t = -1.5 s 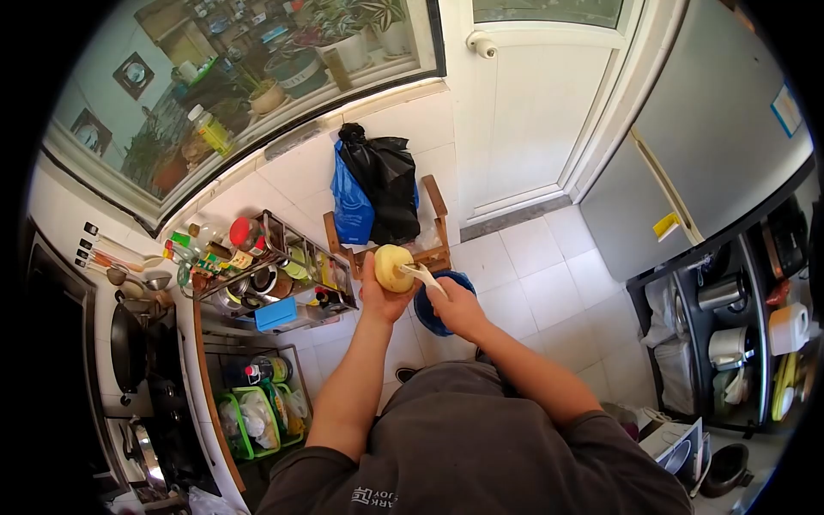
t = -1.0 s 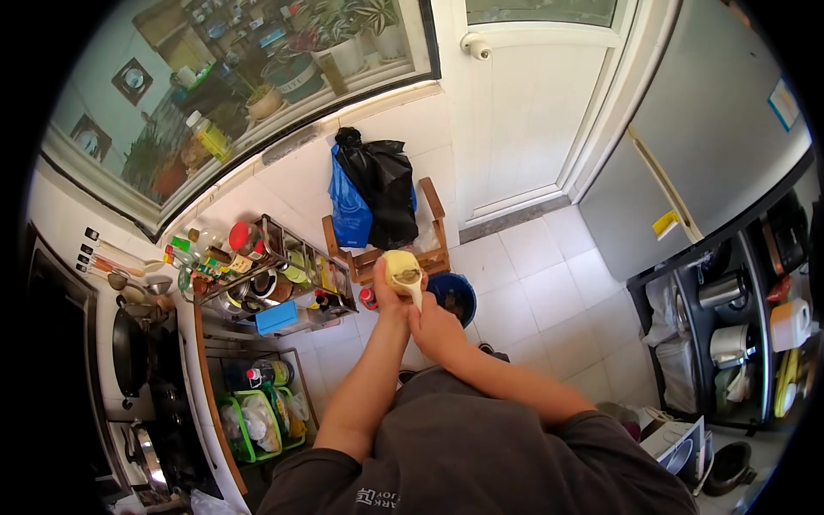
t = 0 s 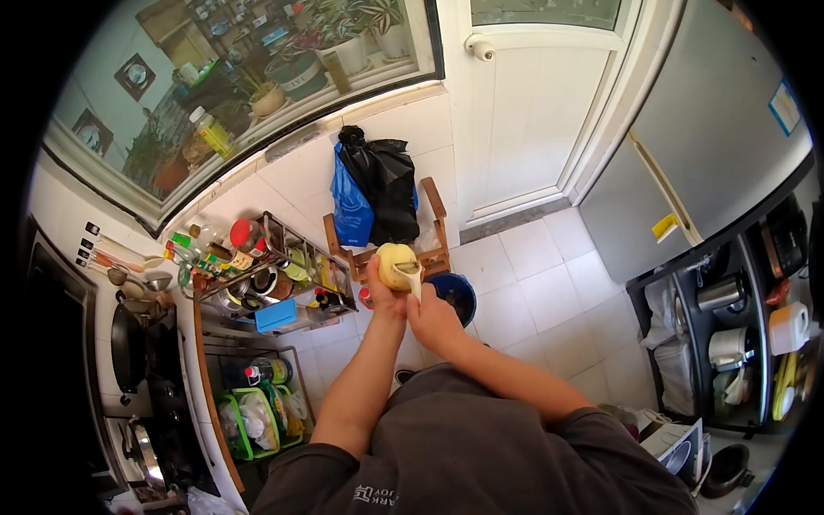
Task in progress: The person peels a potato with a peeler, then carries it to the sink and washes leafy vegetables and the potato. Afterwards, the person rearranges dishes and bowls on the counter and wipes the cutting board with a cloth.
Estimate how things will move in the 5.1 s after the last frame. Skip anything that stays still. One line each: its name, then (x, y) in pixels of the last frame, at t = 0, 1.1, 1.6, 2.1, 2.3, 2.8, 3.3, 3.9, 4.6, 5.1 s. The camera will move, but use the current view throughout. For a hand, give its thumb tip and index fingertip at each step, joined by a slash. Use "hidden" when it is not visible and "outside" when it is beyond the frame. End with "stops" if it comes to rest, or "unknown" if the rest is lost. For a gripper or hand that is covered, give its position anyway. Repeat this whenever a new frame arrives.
peeled yellow potato: (395, 264) (400, 281) (396, 274) (396, 271) (400, 270) (399, 273) (395, 275) (406, 277) (402, 286) (398, 287)
white vegetable peeler: (412, 278) (435, 254) (420, 252) (420, 266) (415, 274) (417, 294) (426, 293) (430, 284) (424, 295) (422, 311)
left hand: (374, 255)/(399, 249) (378, 256)/(411, 260) (364, 256)/(399, 252) (373, 253)/(399, 252) (377, 251)/(399, 252) (378, 257)/(403, 260) (373, 263)/(399, 261) (383, 266)/(409, 262) (376, 275)/(400, 269) (373, 276)/(397, 272)
right hand: (410, 299)/(421, 296) (428, 270)/(430, 263) (408, 279)/(418, 254) (420, 281)/(428, 266) (418, 292)/(425, 281) (420, 316)/(432, 311) (430, 308)/(438, 309) (432, 307)/(440, 293) (425, 319)/(433, 305) (425, 334)/(434, 325)

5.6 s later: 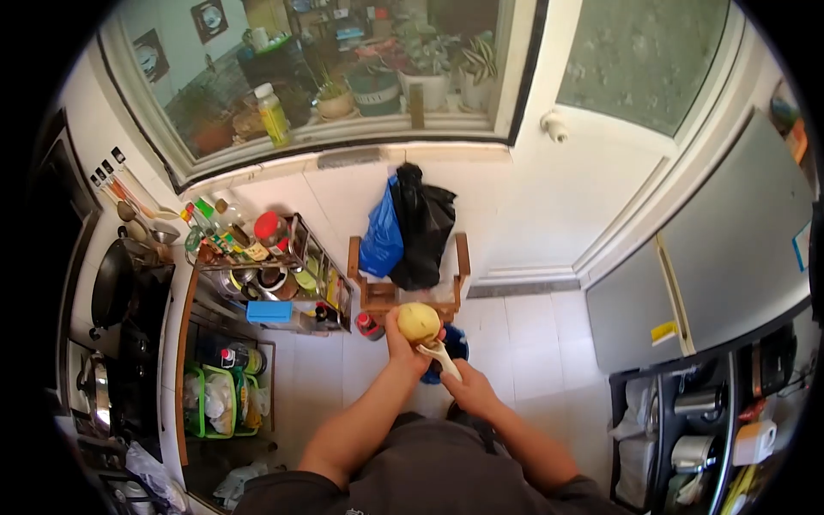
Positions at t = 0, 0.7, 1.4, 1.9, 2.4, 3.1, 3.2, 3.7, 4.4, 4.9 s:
white vegetable peeler: (440, 357) (446, 336) (444, 343) (437, 342) (439, 343) (428, 366) (430, 362) (437, 342) (454, 357) (458, 362)
left hand: (393, 309)/(421, 308) (399, 320)/(420, 307) (409, 321)/(431, 319) (403, 314)/(432, 319) (405, 311)/(434, 318) (396, 310)/(416, 318) (394, 307)/(416, 314) (393, 313)/(423, 314) (391, 297)/(419, 300) (393, 304)/(428, 310)
right hand: (443, 375)/(448, 370) (442, 356)/(445, 349) (444, 361)/(449, 353) (437, 362)/(444, 346) (440, 362)/(446, 348) (427, 383)/(437, 381) (428, 379)/(437, 377) (432, 358)/(437, 360) (455, 358)/(446, 367) (459, 350)/(448, 356)

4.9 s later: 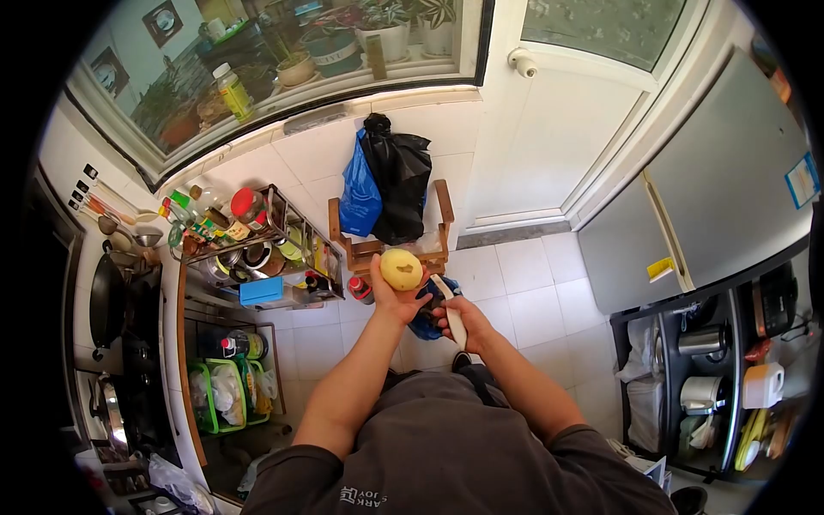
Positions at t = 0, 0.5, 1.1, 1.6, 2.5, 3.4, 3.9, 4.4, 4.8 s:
peeled yellow potato: (400, 269) (407, 271) (400, 279) (389, 285) (266, 378) outside outside outside outside
white vegetable peeler: (449, 309) (445, 292) (449, 284) (461, 296) hidden hidden hidden hidden hidden
left hand: (375, 256)/(411, 258) (381, 259)/(418, 260) (378, 263)/(413, 268) (364, 264)/(399, 268) (243, 377)/(265, 362) outside/(315, 513) outside outside outside
right hand: (449, 296)/(438, 304) (433, 291)/(433, 291) (437, 283)/(439, 287) (453, 305)/(457, 308) (409, 238)/(408, 249) (337, 364)/(334, 361) outside outside outside

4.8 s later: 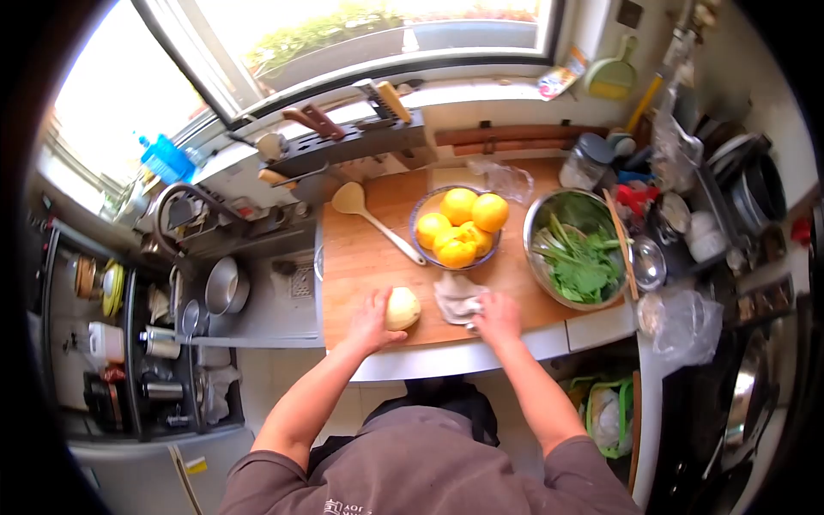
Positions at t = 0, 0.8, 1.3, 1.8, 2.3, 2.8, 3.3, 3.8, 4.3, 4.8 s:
peeled yellow potato: (400, 308) (298, 340) (210, 350) (210, 309) (218, 298) (213, 291) stops
dark faucet handle: hidden hidden (236, 237) (263, 216) (271, 216) stops
left hand: (400, 336)/(388, 287) (280, 333)/(303, 327) (198, 346)/(213, 339) (199, 300)/(214, 299) (208, 284)/(222, 286) (206, 282)/(214, 278) (195, 280)/(206, 275) (205, 278)/(211, 274) (207, 278)/(215, 278) (204, 287)/(213, 280)
right hand: (479, 318)/(482, 300) (295, 323)/(301, 314) (243, 304)/(248, 296) (263, 225)/(283, 203) (221, 258)/(230, 247) (216, 274)/(212, 285) (214, 274)/(211, 285) (215, 270)/(217, 283) (215, 283)/(225, 279) (213, 276)/(218, 273)

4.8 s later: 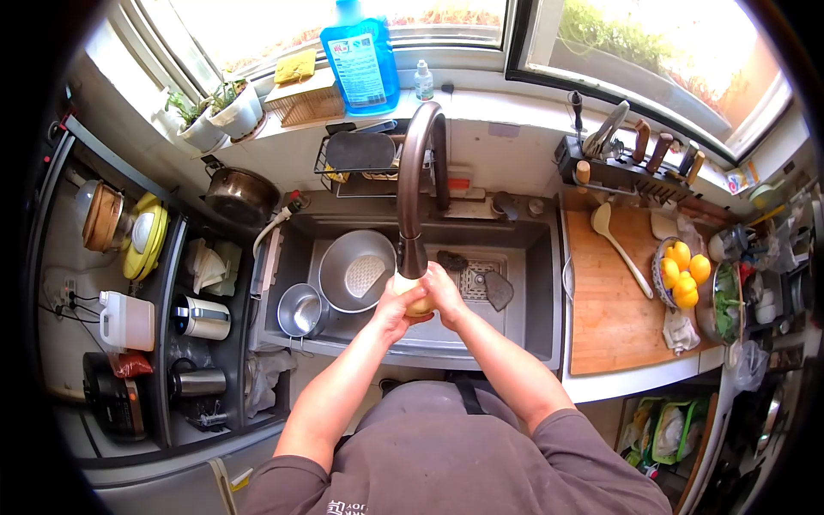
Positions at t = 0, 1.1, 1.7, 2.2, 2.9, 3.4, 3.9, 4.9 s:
peeled yellow potato: (413, 295) (417, 290) (429, 293) (429, 277) (424, 291) (412, 326) (445, 322) (626, 301)
steel bowl of leafy greens: (721, 303) (721, 303) (721, 303) (721, 303) (721, 303) (721, 303) (721, 303) (735, 336)
pair of wooden chopsticks: (742, 300) (742, 300) (742, 300) (742, 300) (742, 300) (742, 300) (742, 300) (757, 338)
left hand: (426, 289)/(415, 274) (408, 267)/(424, 272) (418, 278)/(434, 277) (430, 268)/(421, 265) (437, 292)/(427, 281) (429, 324)/(408, 317) (463, 318)/(440, 313) (622, 313)/(629, 288)
right hand: (423, 270)/(419, 264) (435, 263)/(420, 270) (440, 255)/(427, 260) (497, 225)/(508, 210) (496, 212)/(505, 214) (616, 349)/(612, 350) (717, 341)/(719, 342) (733, 371)/(729, 370)

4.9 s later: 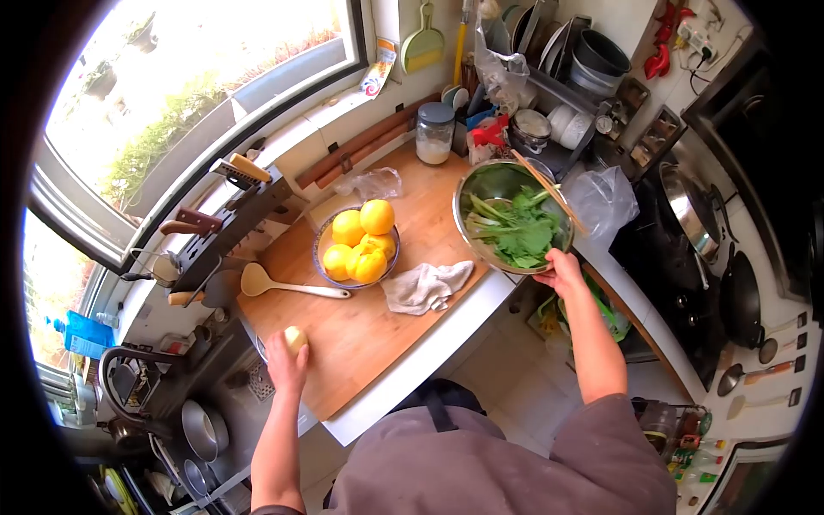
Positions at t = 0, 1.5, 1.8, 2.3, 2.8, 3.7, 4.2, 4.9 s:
peeled yellow potato: (294, 341) (340, 349) (338, 348) (336, 347) (337, 343) (337, 344) (337, 344) (332, 334)
steel bowl of leafy greens: (512, 216) (469, 202) stops
patterned bowl of oranges: (358, 246) (358, 246) (356, 247) (368, 235) (371, 229) stops
pair of wooden chopsticks: (547, 188) (507, 186) (507, 186) (507, 186) (507, 186) (522, 177) (580, 212) (571, 196)
left hand: (305, 350)/(282, 332) (353, 369)/(324, 335) (352, 367)/(321, 335) (352, 364)/(319, 337) (353, 361)/(318, 333) (353, 360)/(319, 332) (351, 359)/(316, 333) (347, 352)/(312, 322)
right hand: (548, 254)/(541, 257) (402, 258)/(399, 265) (389, 254)/(384, 266) (397, 247)/(389, 258) (400, 242)/(397, 253) (536, 217)/(541, 223) (578, 228)/(576, 236) (509, 224)/(501, 237)

